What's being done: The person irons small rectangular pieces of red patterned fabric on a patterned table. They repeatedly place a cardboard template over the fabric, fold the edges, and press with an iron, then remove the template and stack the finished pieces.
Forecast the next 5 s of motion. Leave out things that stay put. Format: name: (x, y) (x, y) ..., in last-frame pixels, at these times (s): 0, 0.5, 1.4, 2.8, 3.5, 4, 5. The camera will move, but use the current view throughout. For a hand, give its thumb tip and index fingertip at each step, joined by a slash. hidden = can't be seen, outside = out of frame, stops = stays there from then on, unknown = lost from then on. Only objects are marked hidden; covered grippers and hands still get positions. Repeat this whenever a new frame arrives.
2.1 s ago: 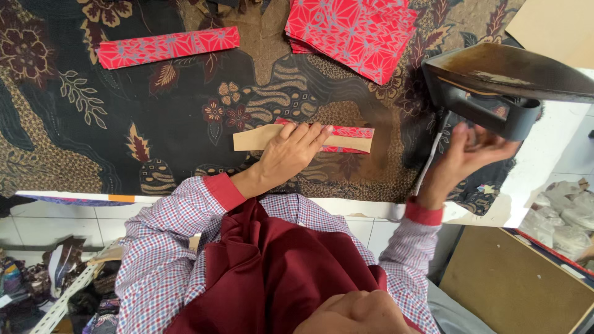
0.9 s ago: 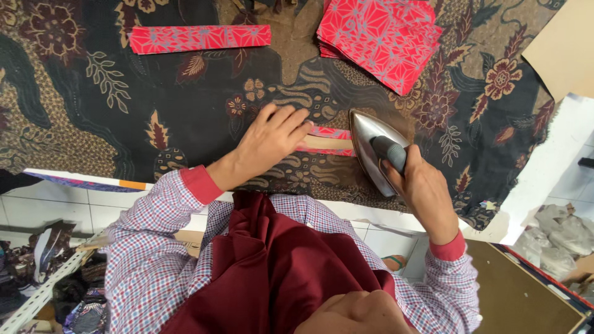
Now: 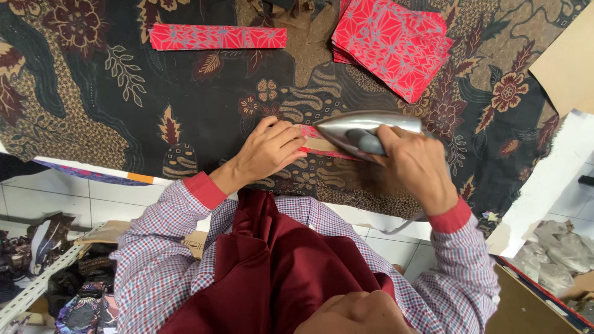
steel and dark grey clothes iron: (369, 135) (400, 140) (356, 161) (507, 150) stops
long tan cardboard template: (320, 143) (323, 144) (319, 138) (187, 103) (179, 101) stops
red patterned fabric piece: (334, 143) (341, 143) (340, 138) (347, 144) (354, 141) (352, 137) (350, 135)
left hand: (304, 156)/(305, 139) (303, 151)/(296, 147) (288, 140)/(291, 123) (240, 107)/(238, 100) (327, 150)/(333, 139) (332, 135)/(333, 129) (348, 147)/(366, 135)
right hand: (372, 150)/(386, 142) (388, 159)/(410, 153) (341, 179)/(359, 170) (380, 167)/(381, 161) (374, 158)/(381, 144) (388, 147)/(393, 147) (389, 145)/(397, 147)

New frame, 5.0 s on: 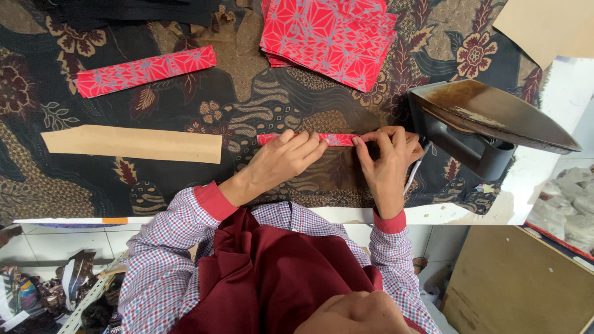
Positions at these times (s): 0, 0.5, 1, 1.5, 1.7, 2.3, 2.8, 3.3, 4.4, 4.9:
steel and dark grey clothes iron: (481, 125) (481, 125) (440, 148) (383, 152) (384, 153) (383, 150) (384, 152) (353, 152) (379, 155) (493, 92)
red patterned fabric piece: (310, 140) (308, 139) (307, 141) (304, 145) (301, 145) (292, 144) (292, 146) (289, 146) (296, 144) (304, 141)
left hand: (310, 154)/(324, 138) (313, 155)/(330, 132) (313, 156)/(329, 137) (291, 147)/(296, 129) (279, 150)/(270, 137) (266, 148)/(256, 149) (265, 146)/(253, 149) (264, 146)/(250, 148) (268, 146)/(264, 137) (268, 139)/(266, 135)
right hand: (354, 140)/(363, 140) (394, 144)/(411, 148) (440, 157)/(465, 164) (375, 166)/(397, 158) (377, 166)/(395, 154) (381, 166)/(402, 156) (382, 168)/(405, 161) (352, 168)/(366, 157) (371, 153)/(398, 152) (512, 113)/(505, 104)

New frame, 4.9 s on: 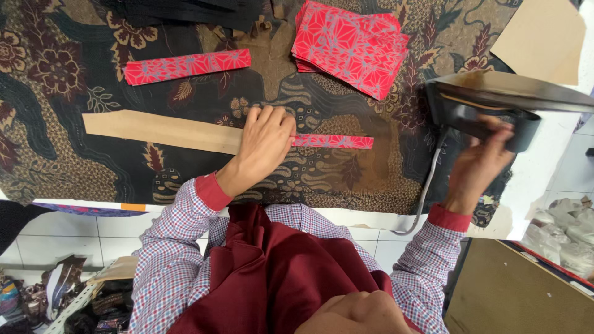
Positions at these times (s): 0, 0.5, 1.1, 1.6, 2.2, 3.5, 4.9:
steel and dark grey clothes iron: (497, 105) (487, 113) stops
long tan cardboard template: (167, 131) (167, 131) (167, 131) (167, 131) (167, 131) (259, 168) (312, 154)
red patterned fabric piece: (324, 141) (307, 133) (181, 59) (191, 70) stops
red patterned fabric piece: (350, 52) (350, 52) (350, 52) (352, 40) (359, 42) (327, 151) (327, 151)
left hand: (291, 136)/(291, 131) (273, 132)/(271, 128) (127, 59)/(121, 55) (308, 62)/(313, 51) (335, 50)/(332, 43) (296, 175)/(298, 166) (271, 145)/(268, 139)
right hand: (509, 129)/(502, 122) (348, 135)/(348, 130) (230, 44)/(227, 36) (344, 88)/(360, 59) (345, 88)/(370, 60) (329, 190)/(334, 175) (363, 156)/(386, 151)

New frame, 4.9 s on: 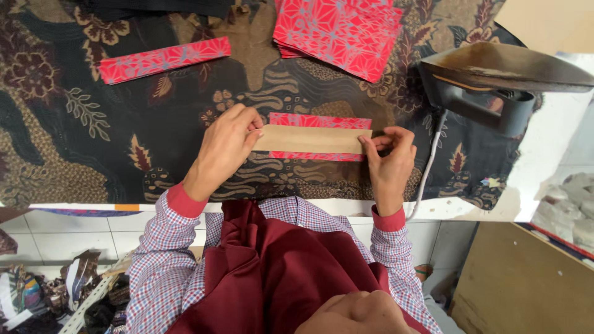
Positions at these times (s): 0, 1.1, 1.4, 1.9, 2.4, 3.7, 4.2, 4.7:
steel and dark grey clothes iron: (492, 83) (492, 83) (492, 83) (492, 83) (492, 83) (450, 107) (366, 149) (306, 126)
long tan cardboard template: (304, 139) (304, 139) (304, 139) (305, 139) (305, 139) (303, 141) (299, 144) (291, 145)
red patterned fabric piece: (320, 136) (322, 137) (322, 134) (322, 135) (323, 138) (322, 139) (317, 142) (305, 146)
left hand: (261, 132)/(257, 126) (310, 159)/(315, 151) (314, 151)/(311, 145) (298, 150)/(295, 140) (293, 136)/(317, 104) (312, 148)/(327, 125) (314, 150)/(313, 133) (277, 156)/(277, 152)
right hand: (363, 138)/(387, 131) (346, 156)/(351, 152) (346, 157)/(352, 150) (352, 152)/(357, 146) (352, 149)/(362, 114) (456, 148)/(468, 133) (380, 160)/(398, 151) (311, 137)/(322, 127)

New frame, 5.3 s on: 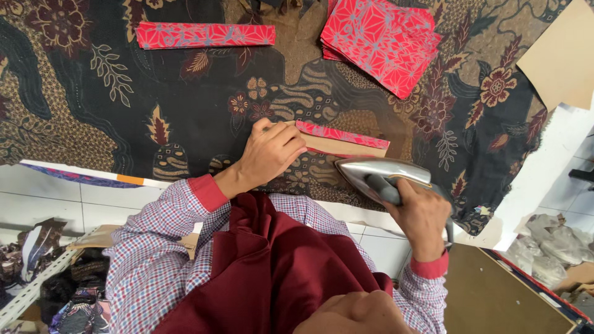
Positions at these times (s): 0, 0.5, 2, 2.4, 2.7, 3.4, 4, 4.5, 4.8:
steel and dark grey clothes iron: (388, 181) (334, 157) (507, 136) stops
long tan cardboard template: (322, 143) (309, 137) (266, 120) (175, 109) stops
left hand: (304, 150)/(301, 147) (280, 127)/(286, 123) (232, 110)/(242, 102) (238, 123)/(237, 112) (318, 157)/(325, 149) (325, 137)/(331, 131) (325, 131)/(333, 125) (338, 148)/(360, 133) (338, 149)/(360, 132)
right hand: (382, 196)/(397, 188) (321, 175)/(338, 167) (376, 156)/(382, 154) (371, 166)/(368, 156) (363, 164)/(366, 152) (374, 151)/(377, 146) (374, 143)/(384, 147) (381, 141)/(389, 145) (392, 145)/(398, 149)

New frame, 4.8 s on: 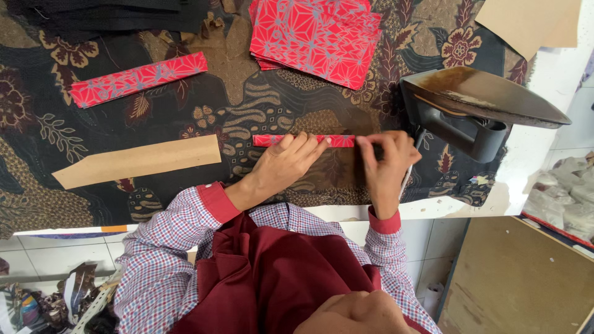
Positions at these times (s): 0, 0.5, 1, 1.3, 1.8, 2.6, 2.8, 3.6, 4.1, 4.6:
steel and dark grey clothes iron: (471, 109) (467, 115) (368, 154) (364, 152) (367, 153) (323, 153) (294, 149) (375, 159) (491, 117) (462, 100)
red patterned fabric piece: (303, 141) (303, 142) (301, 143) (294, 145) (286, 146) (274, 147) (279, 147) (294, 146) (297, 145) (290, 152)
left hand: (307, 158)/(324, 136) (306, 158)/(323, 136) (296, 155)/(310, 135) (273, 151)/(266, 138) (260, 147)/(253, 147) (256, 143)/(248, 139) (237, 142)/(236, 132) (264, 147)/(261, 140) (259, 140)/(262, 131) (256, 154)/(257, 145)
right hand: (363, 140)/(370, 142) (464, 133)/(482, 130) (357, 166)/(384, 159) (354, 163)/(380, 157) (357, 163)/(382, 155) (317, 165)/(337, 156) (289, 166)/(305, 154) (363, 162)/(391, 161) (518, 125)/(499, 114) (330, 157)/(329, 137)

